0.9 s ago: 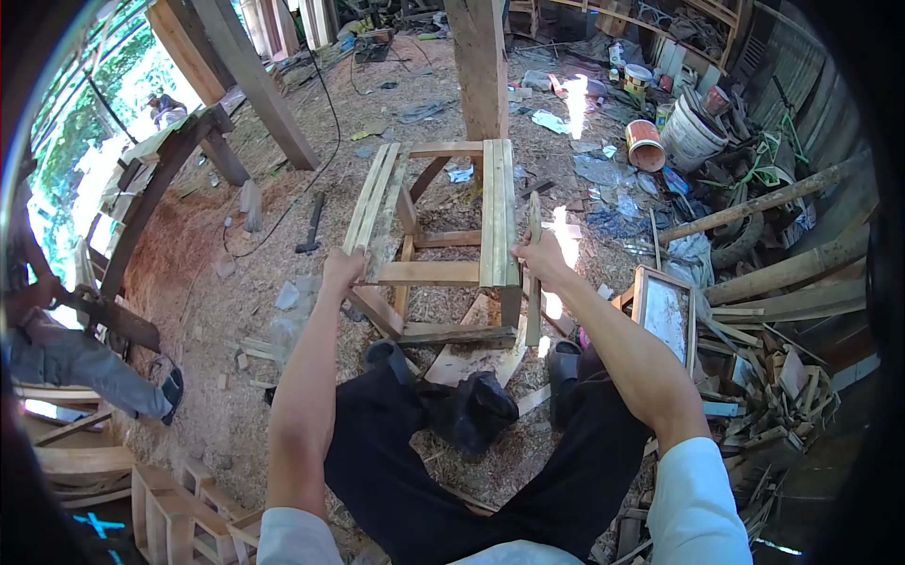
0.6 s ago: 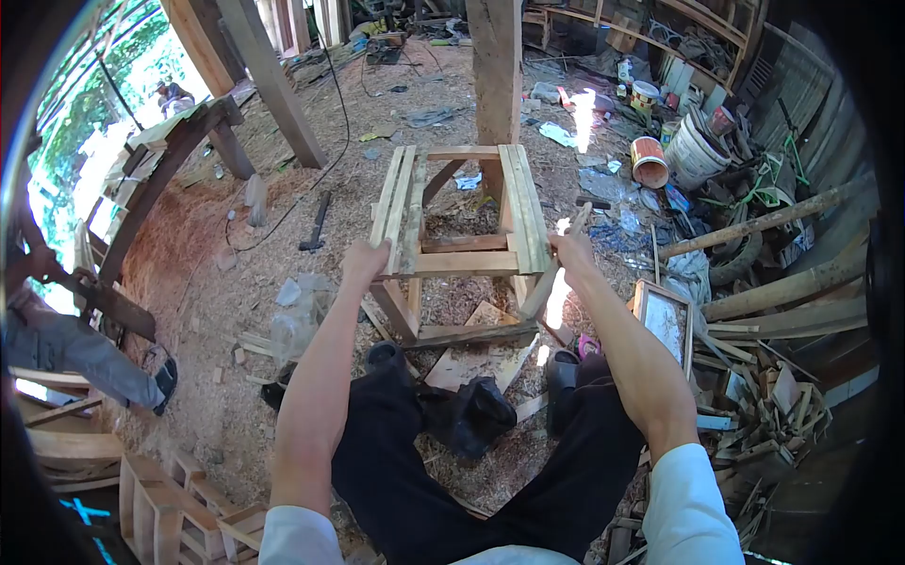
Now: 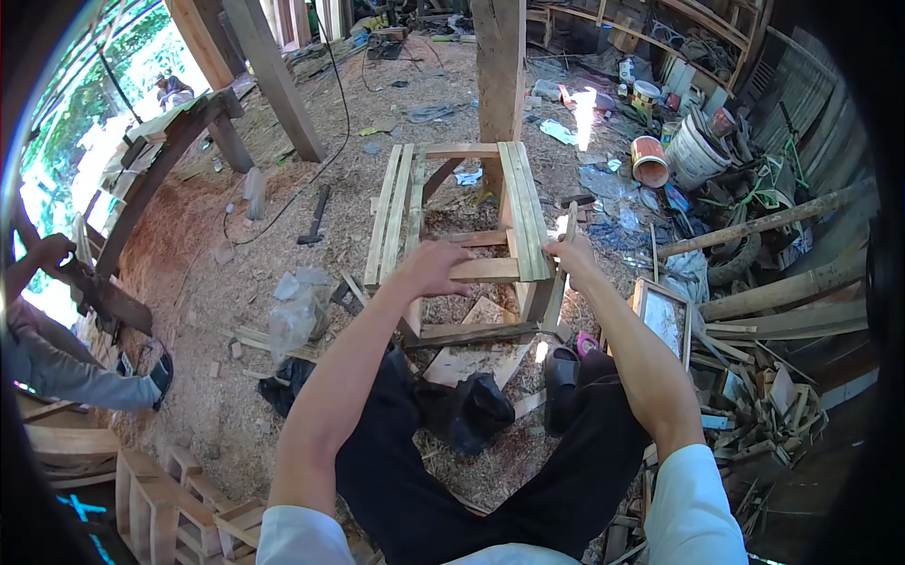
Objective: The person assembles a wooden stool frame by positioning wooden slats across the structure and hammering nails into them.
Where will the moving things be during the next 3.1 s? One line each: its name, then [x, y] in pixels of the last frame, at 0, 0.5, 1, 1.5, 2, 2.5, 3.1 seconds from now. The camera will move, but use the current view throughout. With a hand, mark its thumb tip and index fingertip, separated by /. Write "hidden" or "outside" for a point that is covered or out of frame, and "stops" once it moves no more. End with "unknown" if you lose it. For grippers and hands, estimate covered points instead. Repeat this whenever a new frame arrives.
wooden stool frame with slats: [461, 237] [462, 237] [452, 240] [454, 237] [454, 237] [458, 233] [441, 236]
narrow wooden slat: [563, 264] [562, 268] [570, 270] [567, 273] [564, 268] [547, 264] [537, 254]
left hand: [468, 292]/[470, 256] [472, 288]/[470, 259] [463, 283]/[465, 261] [461, 280]/[460, 260] [374, 240]/[365, 250] [382, 235]/[378, 252] [361, 260]/[365, 266]
right hand: [546, 245]/[555, 243] [546, 249]/[552, 247] [546, 258]/[556, 253] [539, 262]/[557, 254] [538, 248]/[549, 250] [526, 242]/[548, 236] [520, 226]/[540, 225]

